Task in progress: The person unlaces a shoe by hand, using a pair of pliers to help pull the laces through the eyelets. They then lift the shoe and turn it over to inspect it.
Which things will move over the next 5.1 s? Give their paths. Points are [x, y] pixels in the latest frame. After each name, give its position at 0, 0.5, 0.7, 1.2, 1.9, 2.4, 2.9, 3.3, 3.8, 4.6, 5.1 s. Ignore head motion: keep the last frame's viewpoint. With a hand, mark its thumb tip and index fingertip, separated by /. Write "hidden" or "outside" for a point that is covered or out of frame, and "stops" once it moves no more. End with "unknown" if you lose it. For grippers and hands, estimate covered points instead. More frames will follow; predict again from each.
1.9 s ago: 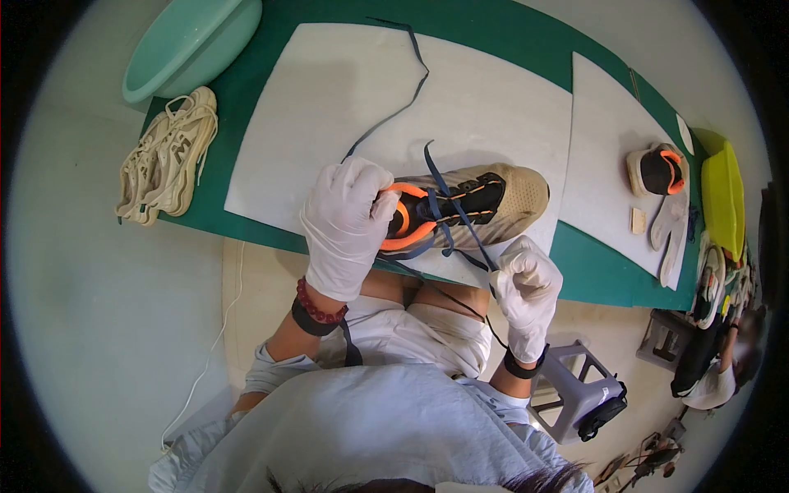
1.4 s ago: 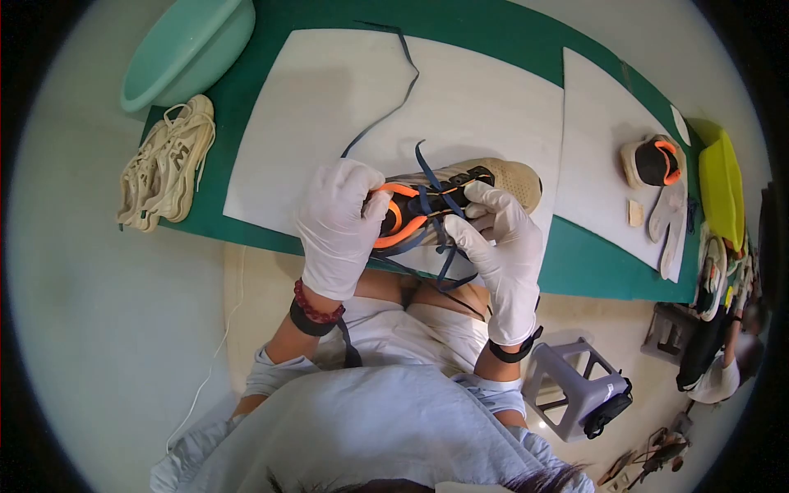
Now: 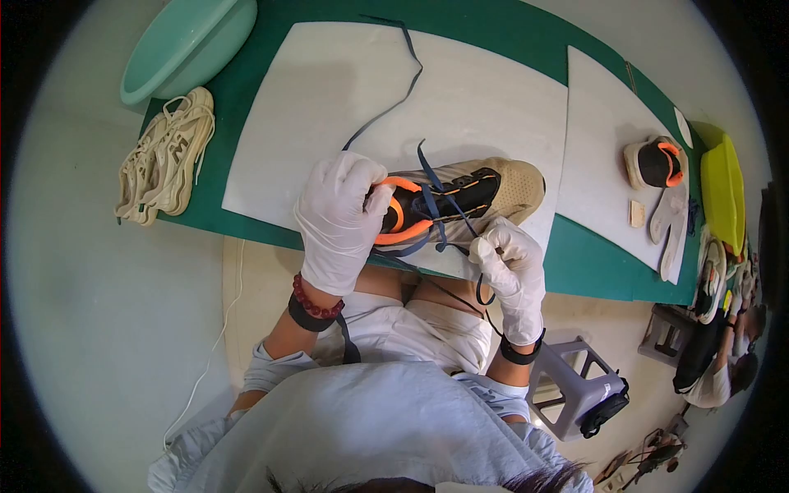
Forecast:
right hand: [471, 242]/[487, 260] [490, 234]/[490, 259] [491, 237]/[492, 259] [495, 238]/[498, 261] [509, 235]/[507, 259] [518, 234]/[514, 259] [525, 233]/[518, 256] [535, 218]/[537, 207] [492, 228]/[492, 229] [496, 243]/[486, 262] [506, 250]/[496, 267]

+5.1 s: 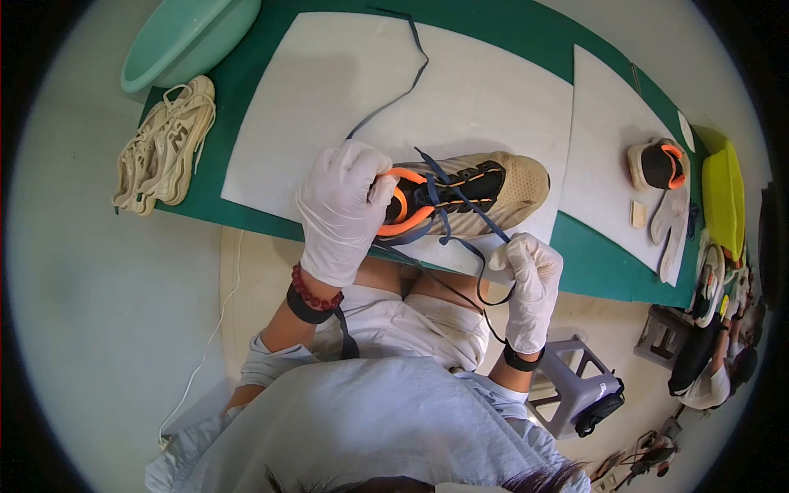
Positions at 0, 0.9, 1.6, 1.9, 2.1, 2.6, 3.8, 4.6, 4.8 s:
right hand: [510, 245]/[499, 262] [528, 249]/[513, 270] [532, 252]/[519, 273] [532, 252]/[517, 276] [528, 255]/[514, 276] [538, 237]/[543, 229] [485, 248]/[498, 263] [522, 247]/[512, 269] [523, 250]/[512, 271]

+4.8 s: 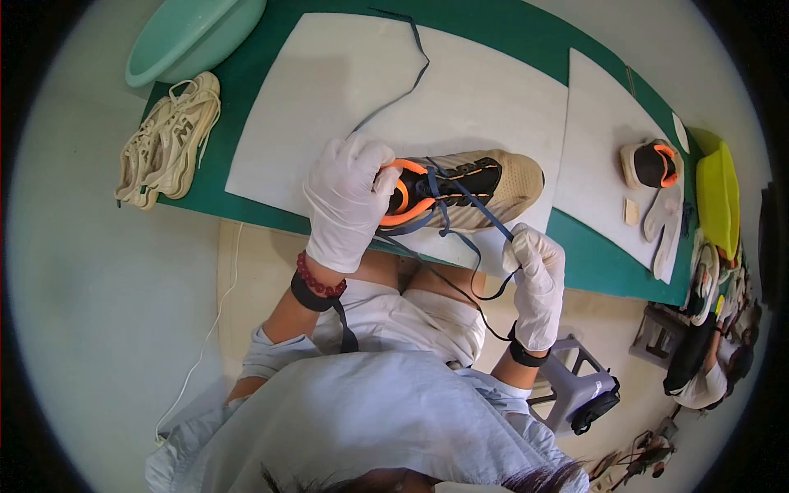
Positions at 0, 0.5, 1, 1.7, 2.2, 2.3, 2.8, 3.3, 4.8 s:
left hand: [389, 170]/[386, 159] [385, 169]/[384, 160] [390, 170]/[386, 160] [393, 168]/[387, 158] [393, 171]/[388, 163] [393, 170]/[388, 163] [391, 171]/[387, 163] [393, 173]/[392, 156] [426, 187]/[439, 172]
right hand: [518, 241]/[508, 262] [518, 250]/[510, 272] [504, 257]/[505, 279] [503, 264]/[513, 277] [447, 149]/[452, 143] [438, 155]/[446, 157] [443, 165]/[455, 165] [449, 158]/[459, 163] [457, 166]/[466, 171]

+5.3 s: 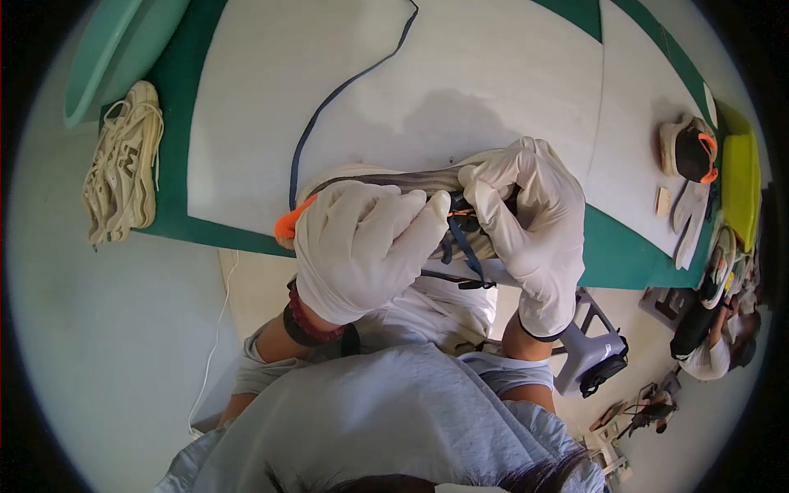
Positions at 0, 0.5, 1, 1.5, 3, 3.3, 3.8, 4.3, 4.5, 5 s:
beige sneaker with orange collar: [438, 210] [436, 212] [441, 207] [448, 207] [436, 211] [439, 226] [434, 264] [469, 268] [490, 287] [508, 171]
dark blue shoelace: [454, 232] [450, 241] [444, 221] [447, 230] [443, 204] [439, 226] [458, 285] [413, 185] [442, 192] [552, 101]
left hand: [419, 215]/[437, 201] [422, 212]/[437, 200] [410, 198]/[435, 175] [415, 190]/[429, 178] [383, 269]/[381, 249] [387, 278]/[383, 282] [443, 360]/[433, 318] [217, 216]/[208, 176] [183, 225]/[162, 154] [340, 178]/[303, 85]
right hand: [468, 185]/[489, 196] [460, 193]/[472, 191] [454, 249]/[483, 227] [489, 291]/[498, 292] [443, 255]/[464, 239] [498, 259]/[513, 246] [495, 275]/[488, 231] [636, 236]/[564, 162] [689, 249]/[638, 179] [537, 241]/[588, 186]

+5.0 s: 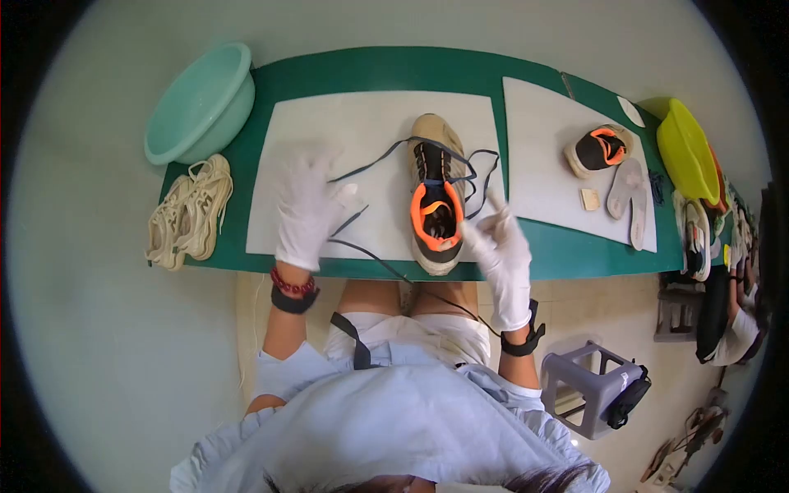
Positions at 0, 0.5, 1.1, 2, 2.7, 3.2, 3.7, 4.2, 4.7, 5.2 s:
beige sneaker with orange collar: [436, 192] [440, 192] [397, 169] [325, 164] [326, 160] [267, 118] [363, 123] [244, 135] [251, 125] [344, 120]
dark blue shoelace: [446, 149] [411, 150] [439, 174] [409, 185] [400, 162] [403, 142] [414, 159] [329, 149] [322, 152] [374, 146]
left hand: [352, 195]/[339, 153] [435, 280]/[433, 225] [375, 226]/[346, 181] [278, 263]/[231, 191] [294, 239]/[286, 191] [260, 196]/[241, 156] [367, 205]/[313, 166] [265, 202]/[194, 198] [273, 184]/[201, 180] [341, 203]/[263, 156]
right hand: [461, 223]/[492, 192] [453, 198]/[465, 202] [405, 218]/[409, 219] [475, 107]/[468, 87] [417, 153]/[413, 130] [476, 175]/[497, 170] [431, 165]/[448, 156] [395, 191]/[420, 139] [409, 245]/[412, 203] [377, 218]/[413, 154]

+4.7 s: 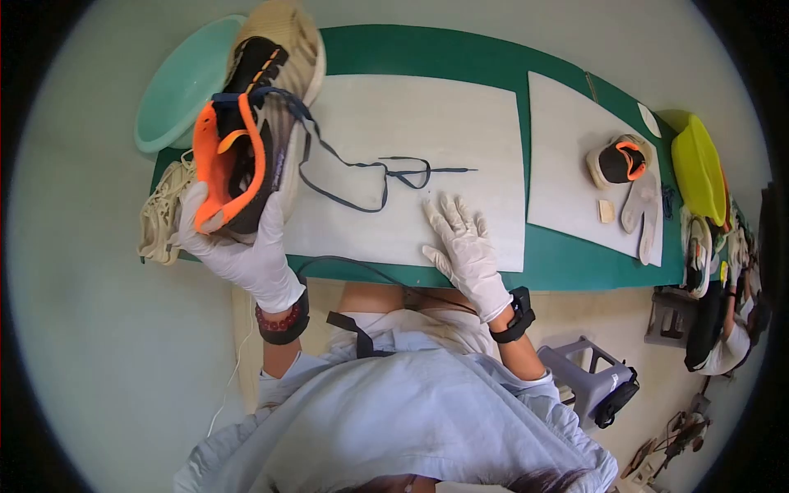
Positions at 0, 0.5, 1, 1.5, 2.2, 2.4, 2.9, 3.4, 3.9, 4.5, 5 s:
beige sneaker with orange collar: [253, 121] [372, 122] [361, 155] [376, 181] [379, 178] [384, 166] [419, 196] stops
dark blue shoelace: [345, 164] [422, 172] [466, 153] [472, 181] [467, 179] [467, 179] [467, 179] [483, 178] [490, 176] stops
left hand: [281, 197]/[194, 192] [368, 228]/[270, 167] [345, 226]/[309, 184] [357, 245]/[329, 200] [359, 240]/[354, 226] [367, 237]/[369, 237] [423, 269]/[418, 248] [420, 207]/[422, 192] [421, 203]/[424, 197] stops
right hand: [424, 250]/[429, 205] [400, 233]/[441, 158] [540, 155]/[533, 140] [517, 175]/[515, 140] [379, 189]/[399, 202] [398, 196]/[414, 189] [432, 216]/[444, 206] [439, 204]/[445, 211] [432, 205]/[438, 208] [434, 207]/[440, 208] [443, 206]/[446, 211]

